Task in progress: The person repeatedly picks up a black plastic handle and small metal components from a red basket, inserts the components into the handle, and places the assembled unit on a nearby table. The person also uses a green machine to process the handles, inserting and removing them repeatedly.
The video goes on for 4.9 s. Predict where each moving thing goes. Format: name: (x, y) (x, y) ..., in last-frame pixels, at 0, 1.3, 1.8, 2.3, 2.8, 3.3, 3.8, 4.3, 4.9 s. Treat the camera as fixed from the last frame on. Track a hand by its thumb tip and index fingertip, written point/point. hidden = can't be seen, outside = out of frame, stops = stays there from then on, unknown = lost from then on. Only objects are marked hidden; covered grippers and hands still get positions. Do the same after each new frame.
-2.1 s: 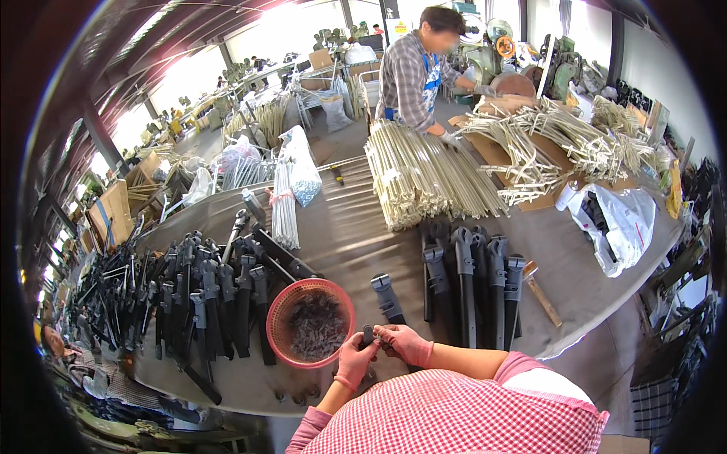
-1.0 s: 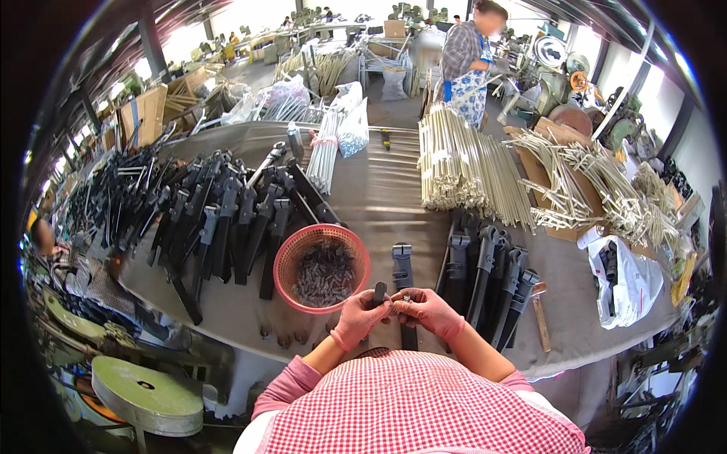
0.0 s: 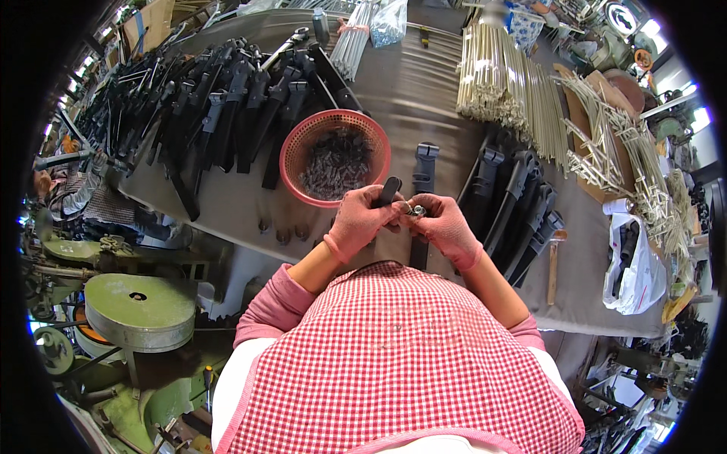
small black U-shaped clip: (389, 192) (362, 240) (355, 219) (327, 214) (286, 218) hidden hidden hidden hidden
small black U-shaped clip: hidden hidden hidden hidden hidden hidden (369, 150) (375, 169) (372, 208)
bunch of small metal springs: (417, 210) (396, 227) (380, 217) (353, 213) (374, 195) (394, 197) (401, 195) (410, 193) hidden
left hand: (399, 203)/(402, 201) (360, 234)/(367, 232) (348, 226)/(353, 223) (322, 221)/(327, 219) (288, 220)/(281, 216) (352, 165)/(346, 166) (381, 181)/(372, 162) (378, 187)/(381, 176) (368, 214)/(370, 213)
right hand: (403, 215)/(400, 213) (376, 225)/(374, 229) (360, 216)/(360, 220) (334, 219)/(335, 222) (373, 176)/(369, 195) (385, 193)/(378, 195) (391, 164)/(385, 164) (401, 186)/(395, 183) (382, 211)/(382, 207)

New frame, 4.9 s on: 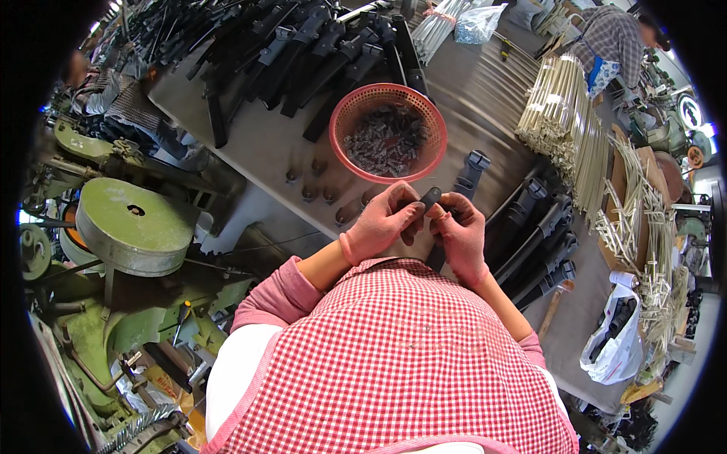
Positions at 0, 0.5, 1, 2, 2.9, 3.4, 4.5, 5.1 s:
small black U-shaped clip: (428, 200) (426, 213) (411, 223) (411, 223) (411, 223) (411, 223) (411, 223) hidden
small black U-shaped clip: hidden hidden (404, 153) (443, 183) (448, 184) (368, 209) hidden hidden
small black U-shaped clip: hidden hidden hidden hidden hidden hidden (416, 141) (425, 173)
bunch of small metal springs: hidden hidden (451, 211) (458, 198) (468, 207) hidden (475, 244) (438, 189)
left hand: (417, 203)/(419, 202) (406, 169)/(405, 166) (411, 157)/(405, 156) (439, 199)/(445, 193) (436, 194)/(443, 185) (359, 219)/(362, 210) (416, 145)/(419, 142) (437, 190)/(434, 179)
right hand: (432, 206)/(431, 200) (422, 221)/(427, 215) (452, 206)/(448, 201) (464, 198)/(453, 196) (452, 201)/(453, 197) (430, 209)/(422, 222) (481, 228)/(471, 227) (451, 168)/(440, 166)

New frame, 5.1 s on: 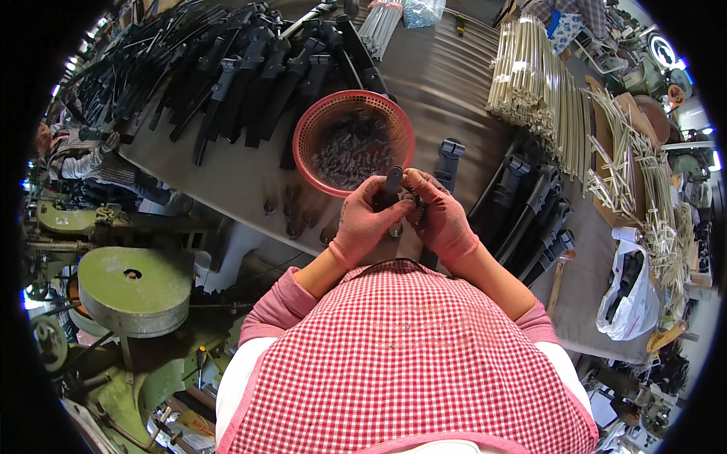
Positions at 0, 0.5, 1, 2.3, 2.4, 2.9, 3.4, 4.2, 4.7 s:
small black U-shaped clip: (392, 185) (393, 194) (395, 203) hidden hidden hidden hidden hidden hidden
small black U-shaped clip: hidden hidden hidden (363, 141) (361, 139) (376, 178) (356, 193) (373, 239) hidden
bunch of small metal springs: (409, 199) (413, 198) hidden (410, 214) (404, 201) (397, 189) (404, 209) (403, 224) (403, 229)
left hand: (407, 201)/(403, 188) (406, 208)/(409, 205) (393, 216)/(401, 208) (368, 144)/(371, 143) (363, 146)/(370, 148) (380, 196)/(387, 179) (372, 202)/(377, 206) (365, 248)/(368, 236) (370, 152)/(366, 143)
right hand: (418, 174)/(407, 173) (426, 192)/(414, 186) (408, 216)/(402, 211) (409, 208)/(402, 212) (406, 193)/(396, 196) (407, 182)/(398, 195) (405, 217)/(397, 211) (373, 267)/(374, 248) (394, 224)/(385, 219)

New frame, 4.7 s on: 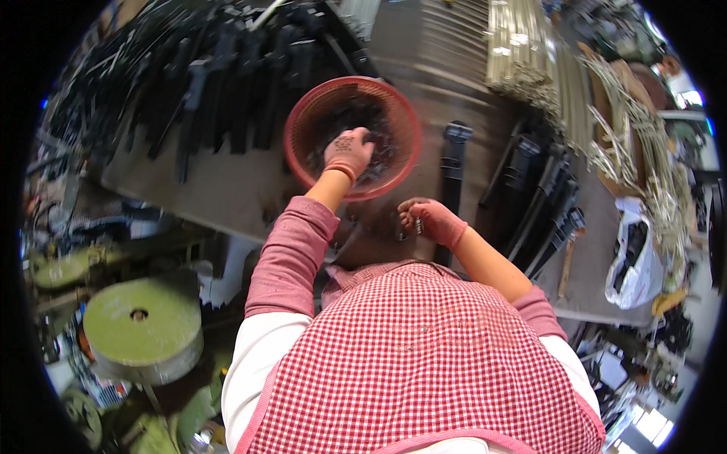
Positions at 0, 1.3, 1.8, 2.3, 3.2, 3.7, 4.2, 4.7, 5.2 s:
black handle with grey socket head: (451, 179) (451, 179) (451, 179) (441, 185) (374, 413) (330, 450) outside outside (291, 450)
small black U-shaped clip: (369, 137) (437, 217) hidden hidden hidden hidden hidden hidden hidden
small black U-shaped clip: hidden hidden hidden hidden (365, 360) (322, 440) (278, 444) (276, 442) (265, 436)
left hand: (370, 144)/(364, 133) (426, 227)/(430, 219) (397, 206)/(404, 202) (451, 214)/(431, 194) (392, 409)/(344, 410) (347, 446)/(304, 443) outside (311, 451)/outside (305, 445)/(275, 442)
right hand: (406, 220)/(395, 215) (448, 228)/(437, 218) (374, 160)/(379, 135) (518, 232)/(511, 222) (388, 356)/(371, 343) (333, 440)/(329, 433) (279, 440)/(277, 436) (271, 439)/(268, 434) (267, 434)/(266, 427)

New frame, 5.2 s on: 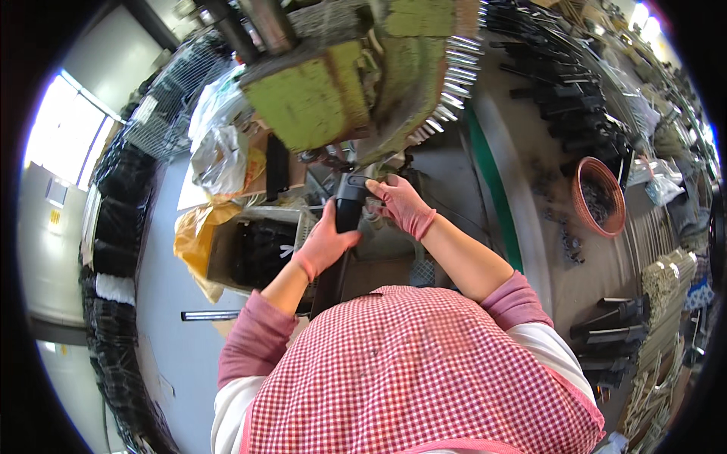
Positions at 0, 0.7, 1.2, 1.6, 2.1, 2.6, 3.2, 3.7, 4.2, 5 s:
black handle with grey socket head: (348, 216) (357, 221) (344, 221) (378, 223) (519, 188) (530, 175) (524, 170) (553, 93) (553, 93) hidden
black handle with grey socket head: hidden hidden hidden hidden hidden hidden hidden hidden (616, 335) (529, 196)
small black U-shaped clip: (358, 182) (367, 188) (361, 194) (404, 204) (558, 170) (561, 144) (555, 144) hidden hidden hidden
left hand: (358, 234)/(335, 199) (362, 241)/(343, 214) (353, 237)/(338, 215) (380, 253)/(381, 233) (492, 231)/(491, 220) (528, 213)/(519, 201) (531, 201)/(515, 181) (476, 207)/(476, 201) (484, 246)/(484, 240) (556, 160)/(561, 178)
right hand: (369, 182)/(371, 183) (379, 189)/(384, 193) (363, 188)/(369, 195) (410, 201)/(391, 204) (564, 162)/(557, 162) (564, 137)/(559, 139) (534, 158)/(536, 154) (549, 115)/(556, 107) (588, 331)/(594, 347) (565, 267)/(575, 264)

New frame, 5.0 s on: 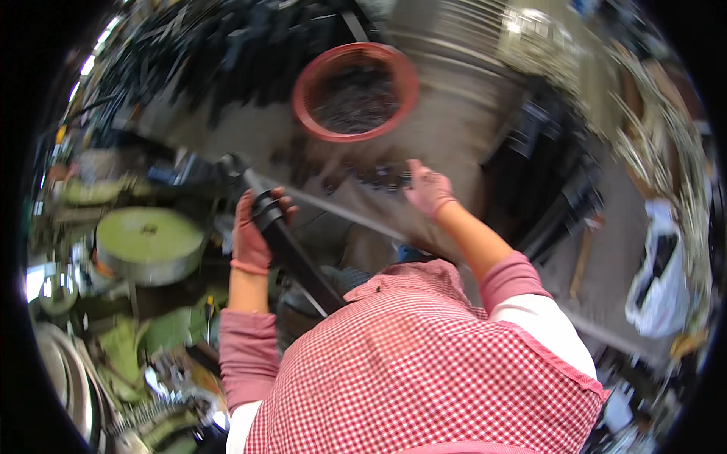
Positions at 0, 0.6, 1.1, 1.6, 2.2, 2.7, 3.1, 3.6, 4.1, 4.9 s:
black handle with grey socket head: (281, 237) (240, 301) (265, 358) (249, 382) (253, 370) (247, 370) (267, 348) (214, 121) (213, 86) (213, 86)
black handle with grey socket head: hidden hidden hidden hidden hidden hidden hidden hidden (514, 158) (262, 225)
small black U-shaped clip: (407, 178) (272, 236) (236, 351) (225, 376) (234, 365) (235, 367) (248, 331) hidden hidden hidden
left hand: (248, 191)/(272, 192) (242, 299)/(203, 289) (270, 366)/(243, 361) (252, 388)/(231, 393) (261, 381)/(249, 379) (254, 383)/(237, 379) (292, 393)/(288, 379) (297, 321)/(295, 312) (299, 296)/(298, 289) (239, 196)/(264, 202)
right hand: (407, 188)/(415, 168) (297, 242)/(276, 236) (239, 348)/(245, 343) (225, 371)/(225, 367) (235, 362)/(238, 359) (233, 362)/(233, 359) (255, 323)/(260, 320) (189, 140)/(202, 135) (505, 168)/(527, 167) (382, 201)/(396, 188)

